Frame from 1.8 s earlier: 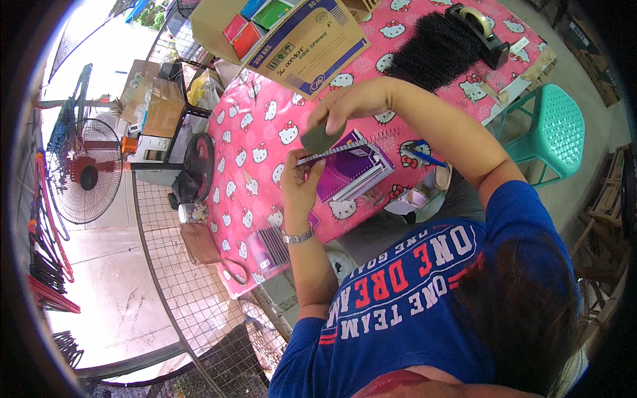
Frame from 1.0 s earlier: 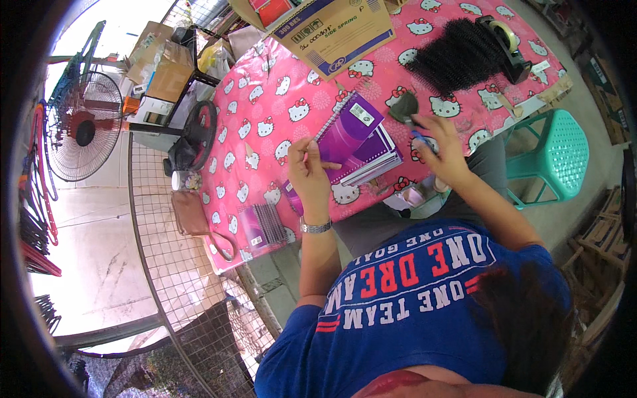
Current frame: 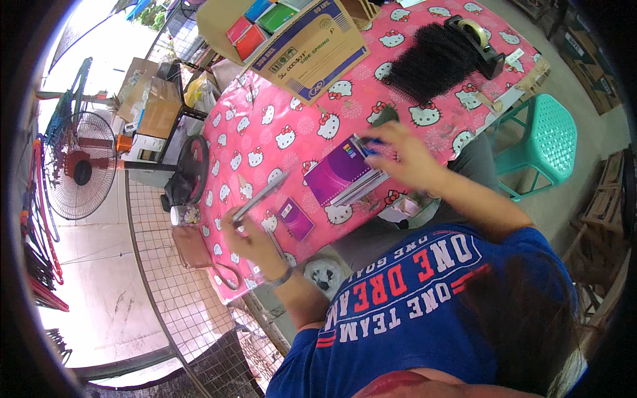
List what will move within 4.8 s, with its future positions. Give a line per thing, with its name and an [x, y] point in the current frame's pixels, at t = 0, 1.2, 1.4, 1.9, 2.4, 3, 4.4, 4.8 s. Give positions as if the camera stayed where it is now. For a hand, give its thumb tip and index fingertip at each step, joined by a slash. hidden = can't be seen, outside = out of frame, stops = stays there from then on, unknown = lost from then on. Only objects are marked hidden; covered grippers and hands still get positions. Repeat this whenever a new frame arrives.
dark green rubber pad: [386, 115] [386, 115] [386, 115] [386, 115] [386, 115] [339, 151] [326, 148] [378, 116]
blue-handled pliers: [370, 147] [426, 149] stops
purple notebook: [260, 197] [292, 212] stops
purple notebook: [338, 171] [330, 164] [338, 164] [340, 166] [340, 177] [342, 169] [333, 163] [330, 143]
black spiral coil: hidden [355, 95] [377, 142] [366, 159] [363, 180] [376, 161] [348, 158] [322, 135]
left hand: [243, 212]/[242, 205] [339, 161]/[325, 154] [346, 160]/[330, 160] [347, 168]/[334, 164] [343, 184]/[335, 172] [343, 173]/[327, 163] [323, 169]/[312, 161] [312, 161]/[308, 158]
right hand: [373, 166]/[368, 140] [376, 102]/[358, 92] [360, 154]/[348, 146] [355, 165]/[338, 156] [351, 160]/[336, 149] [346, 147]/[342, 144] [313, 152]/[315, 154] [373, 125]/[375, 106]

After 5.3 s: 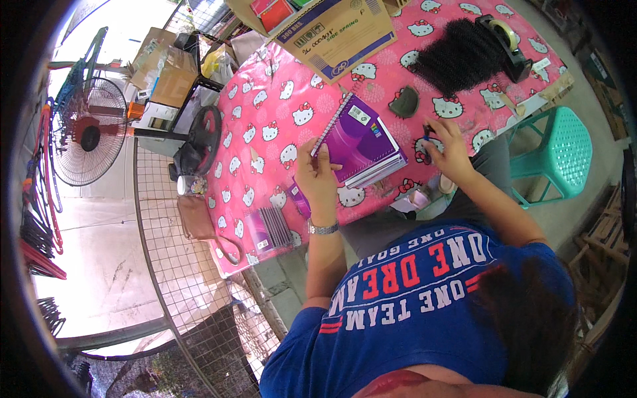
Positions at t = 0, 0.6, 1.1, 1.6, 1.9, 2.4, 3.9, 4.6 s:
blue-handled pliers: [427, 142] [348, 164] [353, 169] [409, 140] [452, 143] stops
purple notebook: [347, 129] [356, 125] [343, 122] [280, 159] [304, 192] [308, 185] stops
purple notebook: [368, 155] [368, 155] [368, 155] [368, 155] [368, 155] [368, 155] [377, 137] [377, 141]
black spiral coil: [335, 117] [343, 119] [328, 123] [262, 164] hidden hidden hidden hidden
black spiral coil: hidden hidden hidden hidden hidden hidden [391, 139] [410, 139]
left hand: [327, 147]/[316, 139] [324, 153]/[322, 145] [321, 159]/[319, 150] [277, 180]/[281, 181] [302, 206]/[294, 209] [371, 171]/[373, 155] [376, 143]/[358, 137] [367, 148]/[360, 139]
right hand: [427, 148]/[426, 120] [350, 177]/[332, 153] [346, 181]/[338, 167] [391, 141]/[385, 124] [420, 126]/[418, 119] [426, 73]/[423, 68] [383, 140]/[371, 133] [392, 110]/[394, 90]

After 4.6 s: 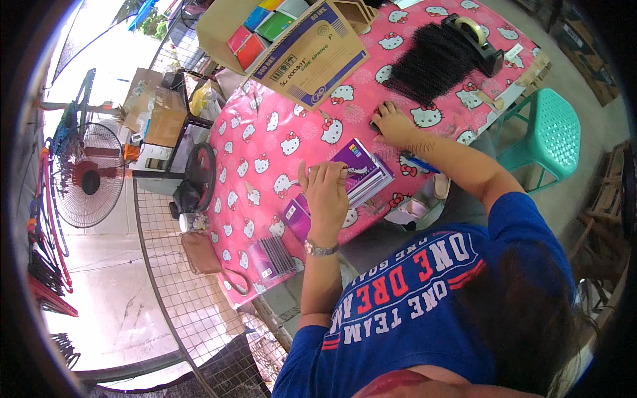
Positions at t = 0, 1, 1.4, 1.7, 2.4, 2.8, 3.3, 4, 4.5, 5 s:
dark green rubber pad: [376, 124] [343, 146] [336, 139] [337, 139] [378, 125] [386, 122] stops
blue-handled pliers: [416, 161] [416, 161] [416, 161] [416, 161] [416, 161] [403, 157] [316, 193] [409, 153] [417, 159] [417, 159]
purple notebook: [340, 172] [339, 170] [335, 166] [338, 166] [333, 153] [331, 154] [336, 153] [287, 222] [297, 217] [297, 217]
purple notebook: [355, 159] [355, 159] [355, 159] [355, 159] [355, 159] [355, 159] [355, 159] [355, 159] [355, 159] [343, 169]
black spiral coil: [388, 156] [364, 164] [353, 154] [360, 156] [324, 148] [320, 144] [329, 148] hidden hidden hidden
left hand: [348, 172]/[341, 164] [329, 176]/[318, 167] [328, 174]/[318, 168] [331, 170]/[321, 167] [315, 169]/[311, 166] [309, 170]/[310, 167] [318, 182]/[313, 173] [268, 206]/[264, 204] [353, 185]/[347, 171] [351, 191]/[355, 179]
right hand: [372, 129]/[371, 109] [342, 157]/[335, 160] [336, 157]/[328, 160] [335, 152]/[326, 158] [379, 135]/[376, 111] [412, 165]/[407, 144] [341, 197]/[325, 178] [404, 154]/[400, 135] [404, 94]/[402, 89] [379, 118]/[374, 107]

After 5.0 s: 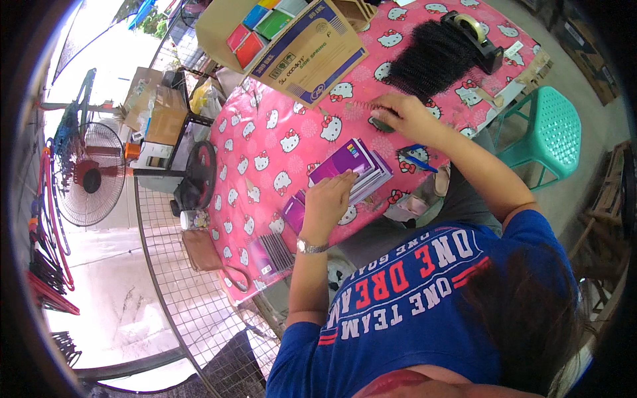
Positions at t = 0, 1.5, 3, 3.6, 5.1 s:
dark green rubber pad: [381, 123] [381, 123] [381, 123] [368, 117] [348, 120]
purple notebook: [340, 165] [340, 160] [335, 177] [337, 174] [333, 165]
black spiral coil: [366, 105] [370, 145] [361, 174] [370, 168] [347, 159]
left hand: [349, 188]/[353, 176] [339, 166]/[337, 154] [356, 177]/[347, 167] [346, 171]/[333, 167] [329, 171]/[319, 165]
right hand: [377, 114]/[372, 103] [364, 146]/[354, 135] [367, 176]/[352, 158] [371, 125]/[370, 113] [357, 137]/[352, 123]

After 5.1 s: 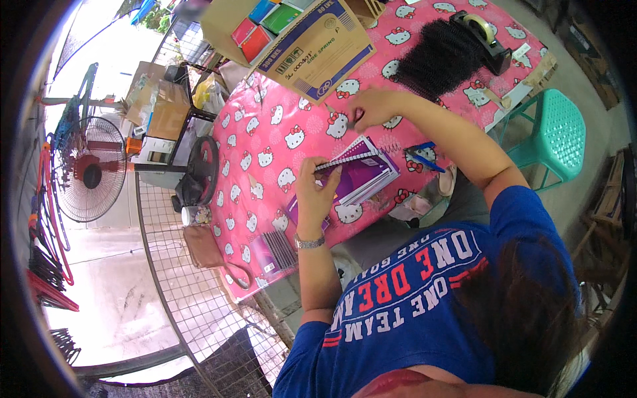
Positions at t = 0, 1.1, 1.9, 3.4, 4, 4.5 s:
dark green rubber pad: [357, 116] [396, 108] stops
blue-handled pliers: [421, 155] [338, 180] [422, 146] [422, 155] stops
purple notebook: [343, 162] [343, 143] [306, 217] [299, 209] stops
purple notebook: [354, 174] [354, 174] [354, 174] [347, 160] stops
black spiral coil: [356, 156] [337, 134] hidden hidden hidden hidden
left hand: [338, 168]/[328, 162] [322, 171]/[317, 162] [305, 235]/[299, 237] [345, 162]/[341, 153] [352, 162]/[345, 151] [354, 162]/[351, 146]
right hand: [366, 134]/[362, 119] [348, 190]/[332, 165] [396, 152]/[402, 137] [388, 148]/[384, 116] [367, 146]/[357, 143] [366, 157]/[359, 137]

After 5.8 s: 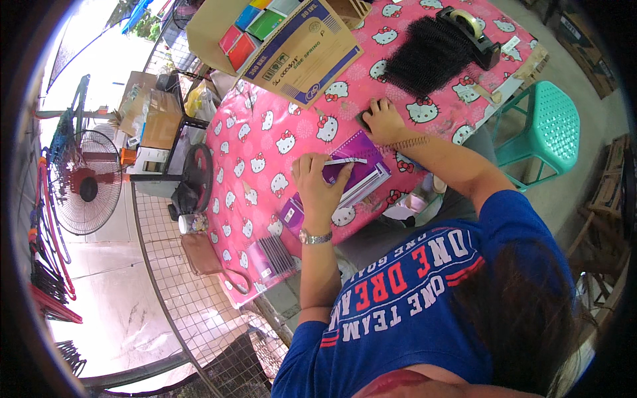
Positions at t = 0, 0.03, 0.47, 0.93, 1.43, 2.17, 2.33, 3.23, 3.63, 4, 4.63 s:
dark green rubber pad: [364, 119] [364, 118] [349, 131] [340, 136] [329, 142] [377, 114] [383, 110] stops
blue-handled pliers: [410, 156] [410, 156] [410, 156] [410, 156] [410, 156] [410, 156] [408, 159] [327, 200] [405, 158] [418, 157] [418, 157]
purple notebook: [337, 166] [337, 165] [337, 164] [335, 163] [336, 161] [332, 152] [329, 147] [309, 158] [299, 224] [299, 224] hidden
purple notebook: [358, 152] [358, 152] [358, 152] [358, 152] [358, 152] [358, 152] [358, 152] [358, 152] [358, 152] [335, 163] [324, 175]
black spiral coil: [390, 148] [392, 144] [382, 145] [361, 155] [350, 155] [324, 144] [320, 140] [309, 148] hidden hidden hidden
left hand: [349, 166]/[330, 158] [349, 166]/[331, 158] [344, 165]/[329, 158] [331, 169]/[319, 160] [324, 168]/[315, 161] [313, 170]/[308, 167] [312, 170]/[309, 164] [301, 185]/[293, 174] [285, 205]/[286, 204] [288, 183]/[286, 179] [325, 177]/[320, 166]
right hand: [369, 131]/[370, 115] [368, 128]/[369, 113] [363, 142]/[345, 137] [351, 139]/[329, 142] [338, 152]/[324, 145] [391, 138]/[383, 108] [414, 167]/[410, 142] [347, 201]/[331, 181] [416, 159]/[403, 139] [369, 142]/[383, 136] [383, 87]/[385, 80]

